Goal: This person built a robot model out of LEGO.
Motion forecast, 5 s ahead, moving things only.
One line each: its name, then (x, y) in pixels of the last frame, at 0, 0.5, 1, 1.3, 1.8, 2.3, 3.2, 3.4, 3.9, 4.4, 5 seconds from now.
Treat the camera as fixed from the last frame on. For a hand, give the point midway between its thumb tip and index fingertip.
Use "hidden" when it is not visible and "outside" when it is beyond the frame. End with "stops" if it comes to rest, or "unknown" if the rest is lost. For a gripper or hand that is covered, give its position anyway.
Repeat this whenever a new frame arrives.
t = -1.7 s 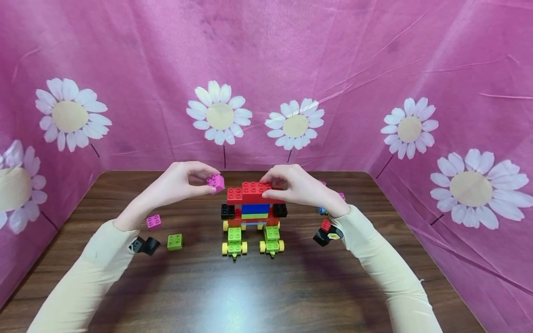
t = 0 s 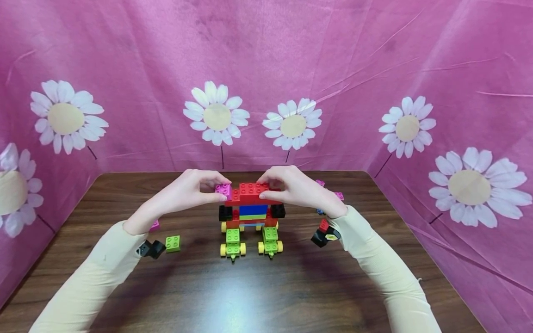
pink square LEGO brick: (155, 226) (155, 226) (155, 226) (155, 226) (155, 226) (155, 226) (155, 226) (149, 224) (154, 219) (168, 196) (192, 177)
left hand: (231, 194) (233, 193) (234, 194) (233, 194) (232, 194) (229, 195) (159, 211) (154, 224) (158, 224) (173, 200) (199, 179)

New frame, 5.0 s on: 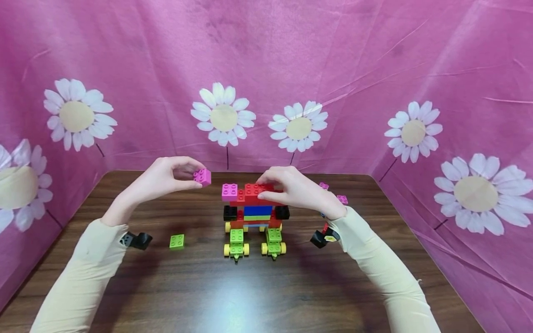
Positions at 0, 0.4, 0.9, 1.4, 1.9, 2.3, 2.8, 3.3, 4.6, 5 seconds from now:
pink square LEGO brick: (202, 177) (217, 183) (221, 186) stops
left hand: (206, 179) (220, 185) (224, 188) (226, 188) (227, 188) (229, 188) (230, 188) (230, 188) (235, 194) (237, 196)

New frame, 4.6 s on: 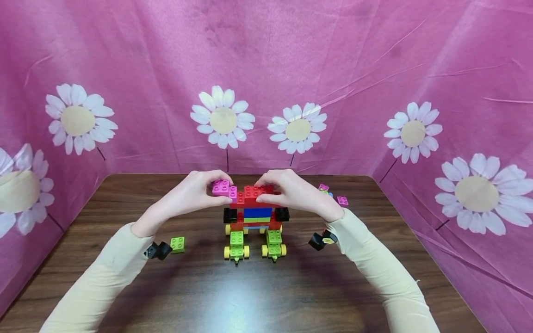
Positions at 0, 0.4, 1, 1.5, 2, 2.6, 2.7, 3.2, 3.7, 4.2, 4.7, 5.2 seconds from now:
left hand: (234, 196) (236, 198) (234, 195) (224, 193) (224, 193) (226, 193) (227, 194) (240, 191) (259, 190) (266, 195) stops
right hand: (260, 197) (260, 197) (256, 196) (238, 197) (238, 198) (240, 198) (241, 198) (258, 196) (273, 195) (301, 178) (323, 169) (338, 173)

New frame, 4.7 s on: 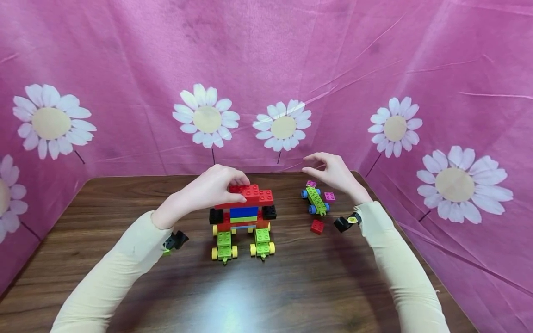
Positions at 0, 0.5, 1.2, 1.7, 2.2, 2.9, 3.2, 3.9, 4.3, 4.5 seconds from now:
pink square LEGO brick: (330, 197) (330, 197) (330, 197) (329, 196) (328, 189) (304, 175) (293, 176) (278, 188) (273, 190) (272, 190)
right hand: (309, 166) (324, 169) (337, 194) (338, 198) (337, 190) (313, 177) (302, 179) (286, 190) (282, 193) (280, 192)

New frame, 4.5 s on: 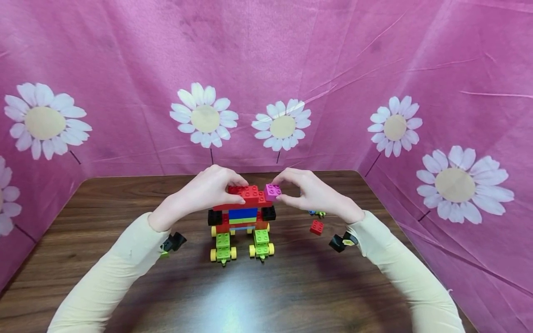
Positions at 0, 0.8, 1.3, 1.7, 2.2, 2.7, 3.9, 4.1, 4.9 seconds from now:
pink square LEGO brick: hidden hidden hidden hidden hidden hidden (311, 183) (315, 185) (326, 194)
right hand: (280, 193) (278, 196) (278, 196) (278, 197) (277, 196) (285, 182) (322, 183) (325, 186) (334, 194)

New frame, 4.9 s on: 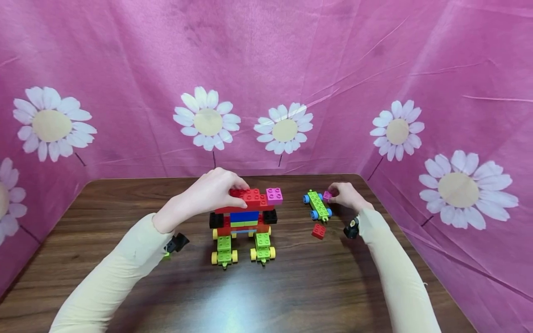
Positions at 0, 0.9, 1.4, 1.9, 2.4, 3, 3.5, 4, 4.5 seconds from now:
pink square LEGO brick: (328, 197) (305, 185) (291, 184) (287, 185) (285, 188) stops
left hand: (252, 200) (252, 200) (256, 199) (269, 198) (274, 198) stops
right hand: (336, 197) (312, 185) (299, 186) (294, 184) (291, 189) (289, 191) (288, 192) stops

